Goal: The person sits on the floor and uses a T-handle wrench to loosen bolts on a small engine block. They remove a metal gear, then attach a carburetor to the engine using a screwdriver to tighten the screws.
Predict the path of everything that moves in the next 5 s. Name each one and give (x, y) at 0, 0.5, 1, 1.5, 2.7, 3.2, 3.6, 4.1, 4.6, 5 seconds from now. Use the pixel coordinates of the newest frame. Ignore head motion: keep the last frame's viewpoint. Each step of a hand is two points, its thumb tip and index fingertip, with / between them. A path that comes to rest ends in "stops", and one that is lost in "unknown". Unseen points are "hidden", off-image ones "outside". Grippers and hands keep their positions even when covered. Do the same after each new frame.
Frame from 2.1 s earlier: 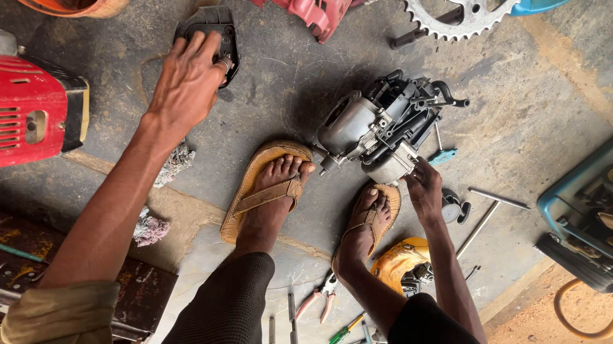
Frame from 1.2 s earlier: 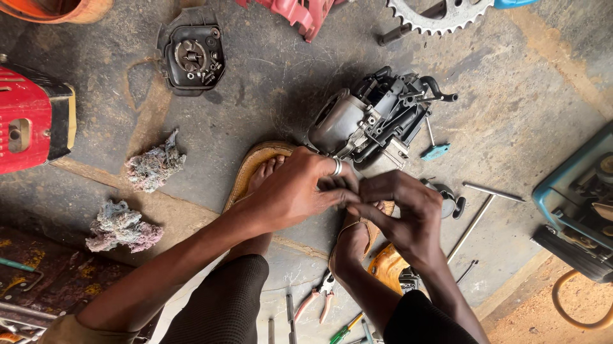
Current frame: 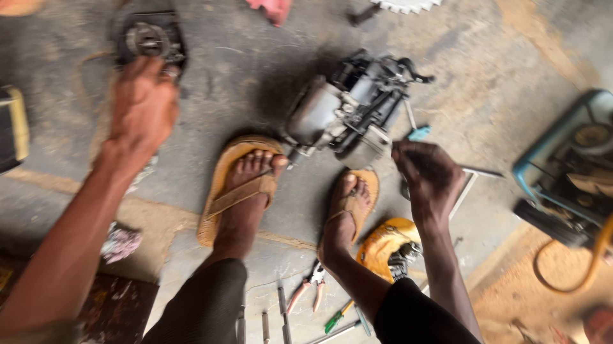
long steel bolt: (382, 140) (413, 90) (407, 89) hidden (416, 83) (412, 85) (411, 87) (410, 85) (407, 82) (404, 79)
left hand: (164, 95)/(169, 80) (168, 89)/(162, 79) (166, 86)/(172, 79) (338, 83)/(349, 80) (381, 63)/(386, 58) (384, 64)/(386, 61) (388, 62)/(390, 60) (387, 62)/(392, 58) (335, 66)/(342, 53) (147, 76)/(141, 69)
right hand: (396, 155)/(400, 145) (419, 101)/(421, 91) (412, 94)/(413, 89) (417, 94)/(420, 87) (413, 97)/(418, 87) (409, 96)/(413, 90) (406, 97)/(412, 93) (407, 99)/(413, 91) (415, 110)/(422, 99) (412, 143)/(412, 139)

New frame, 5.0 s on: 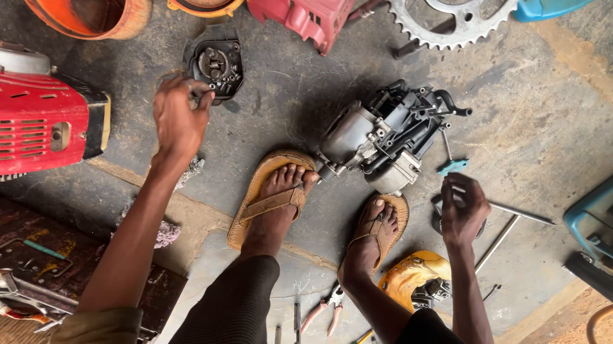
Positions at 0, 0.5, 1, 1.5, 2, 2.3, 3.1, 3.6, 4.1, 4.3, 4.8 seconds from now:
blue T-handle wrench: (451, 163) (451, 163) (451, 163) (451, 163) (455, 170) (453, 171) (468, 175) (459, 161) (448, 148) (436, 159) (433, 144)
small steel bolt: hidden hidden (248, 85) hidden hidden hidden (394, 147) (395, 144) (391, 144) hidden hidden
left hand: (212, 95)/(208, 88) (224, 89)/(222, 86) (252, 90)/(253, 81) (401, 150)/(403, 146) (394, 146)/(398, 141) (391, 146)/(393, 142) (389, 149)/(403, 138) (391, 148)/(400, 138) (387, 152)/(398, 142) (399, 157)/(405, 146) (422, 144)/(422, 143)
right hand: (448, 181)/(449, 176) (426, 190)/(426, 184) (447, 192)/(451, 183) (443, 187)/(449, 171) (444, 188)/(450, 171) (443, 188)/(448, 173) (472, 173)/(482, 158) (461, 161)/(469, 147) (450, 163)/(444, 132) (444, 155)/(468, 145) (440, 152)/(450, 151)

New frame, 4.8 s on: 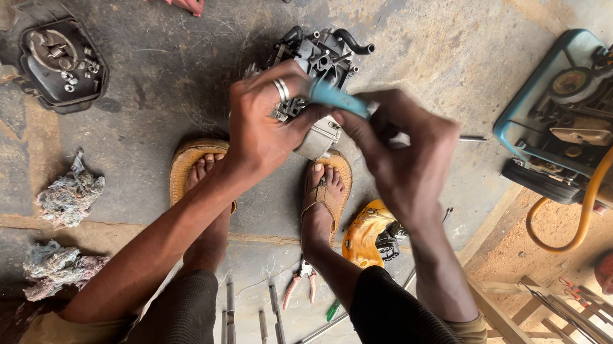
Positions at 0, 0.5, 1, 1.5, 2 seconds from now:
blue T-handle wrench: (336, 99) (347, 106) (333, 111) (344, 118) (369, 119)
left hand: (328, 102)/(325, 101) (316, 104)/(340, 103) (346, 117)/(339, 107) (330, 111)/(340, 106) (336, 118)/(352, 115)
right hand: (344, 108)/(356, 103) (374, 135)/(340, 106) (346, 121)/(362, 125) (358, 128)/(364, 119) (361, 96)/(365, 67)

